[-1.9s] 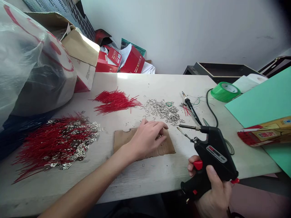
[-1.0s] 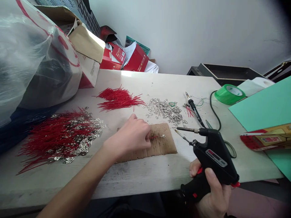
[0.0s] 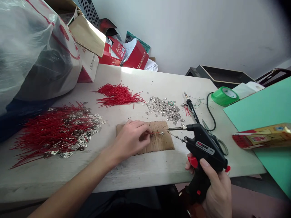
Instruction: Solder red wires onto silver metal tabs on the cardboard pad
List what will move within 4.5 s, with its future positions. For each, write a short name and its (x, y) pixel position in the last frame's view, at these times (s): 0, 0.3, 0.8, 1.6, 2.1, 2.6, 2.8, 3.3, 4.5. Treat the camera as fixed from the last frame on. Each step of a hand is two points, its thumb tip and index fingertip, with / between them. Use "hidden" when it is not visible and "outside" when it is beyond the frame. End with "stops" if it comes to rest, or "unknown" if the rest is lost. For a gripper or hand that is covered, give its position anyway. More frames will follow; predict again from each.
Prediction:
black soldering gun with red trigger: (204, 151) (199, 150) (199, 151) (196, 151) stops
right hand: (200, 158)/(194, 152) (196, 155)/(192, 162) (196, 155)/(190, 162) (193, 156)/(186, 160) (191, 156)/(185, 162) (191, 156)/(185, 162) (190, 156)/(184, 160) (191, 156)/(186, 167) (192, 157)/(187, 159)

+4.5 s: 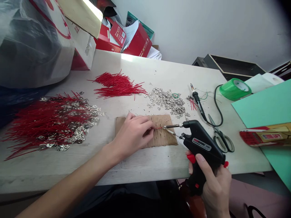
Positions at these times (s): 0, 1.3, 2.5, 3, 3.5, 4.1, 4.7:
black soldering gun with red trigger: (201, 148) (201, 148) (200, 148) (201, 148) (203, 148) (207, 147) (209, 146)
right hand: (197, 154)/(190, 155) (196, 153)/(190, 154) (197, 153)/(190, 158) (196, 152)/(189, 155) (198, 152)/(191, 152) (204, 151)/(195, 148) (205, 151)/(196, 148)

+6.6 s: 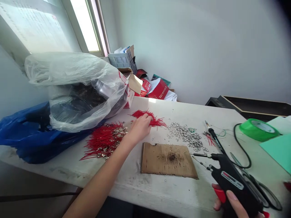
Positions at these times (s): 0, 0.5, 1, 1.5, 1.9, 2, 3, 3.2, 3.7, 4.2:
short red wire: hidden hidden (166, 134) (178, 155) (180, 156) (180, 155) (175, 157) stops
left hand: (148, 127)/(150, 124) (150, 121)/(151, 123) (164, 134)/(166, 136) (173, 156)/(174, 158) (175, 154)/(175, 157) (176, 152)/(176, 155) (169, 134)/(169, 137) (167, 134)/(169, 137) (170, 136)/(170, 137) (169, 136)/(170, 138)

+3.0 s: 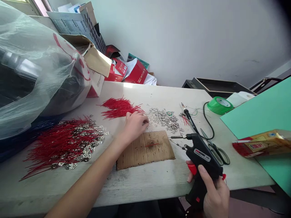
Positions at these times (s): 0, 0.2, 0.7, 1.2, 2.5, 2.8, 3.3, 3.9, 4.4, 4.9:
left hand: (146, 122)/(147, 125) (145, 123)/(147, 125) (147, 125)/(148, 125) (146, 125)/(148, 127) (147, 125)/(147, 127) (146, 125)/(147, 126) (147, 125)/(149, 124) (149, 125)/(149, 120) (148, 125)/(151, 123) (148, 126)/(152, 122)

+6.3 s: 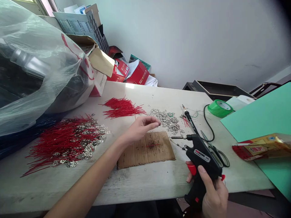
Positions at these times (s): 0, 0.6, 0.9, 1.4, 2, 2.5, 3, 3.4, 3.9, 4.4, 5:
black soldering gun with red trigger: (201, 160) (201, 159) (201, 159) (201, 159) (201, 159) (203, 160) (209, 162) stops
silver metal tab: (160, 124) (152, 120) (154, 121) (154, 121) (154, 121) (159, 135) (165, 138) (162, 141) (163, 142) hidden hidden
left hand: (159, 124)/(160, 126) (152, 119)/(153, 123) (154, 120)/(153, 125) (156, 120)/(153, 125) (153, 123)/(155, 123) (155, 136)/(160, 138) (161, 140)/(167, 139) (162, 142)/(161, 144) (165, 143)/(166, 141) stops
right hand: (199, 165)/(192, 166) (198, 165)/(192, 165) (199, 165)/(192, 165) (199, 166)/(192, 166) (199, 166)/(192, 165) (201, 166)/(193, 166) (206, 166)/(198, 164) stops

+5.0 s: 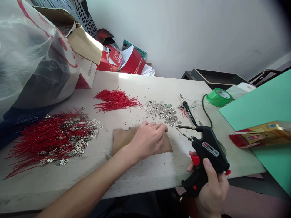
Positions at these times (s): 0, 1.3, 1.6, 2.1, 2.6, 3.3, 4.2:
black soldering gun with red trigger: (208, 153) (208, 153) (208, 153) (208, 153) (207, 153) (209, 155) (201, 153)
left hand: (160, 135)/(164, 133) (162, 135)/(165, 130) (160, 135)/(165, 129) (159, 135)/(166, 129) (147, 134)/(145, 136) (145, 138)/(144, 142) (145, 139)/(149, 143)

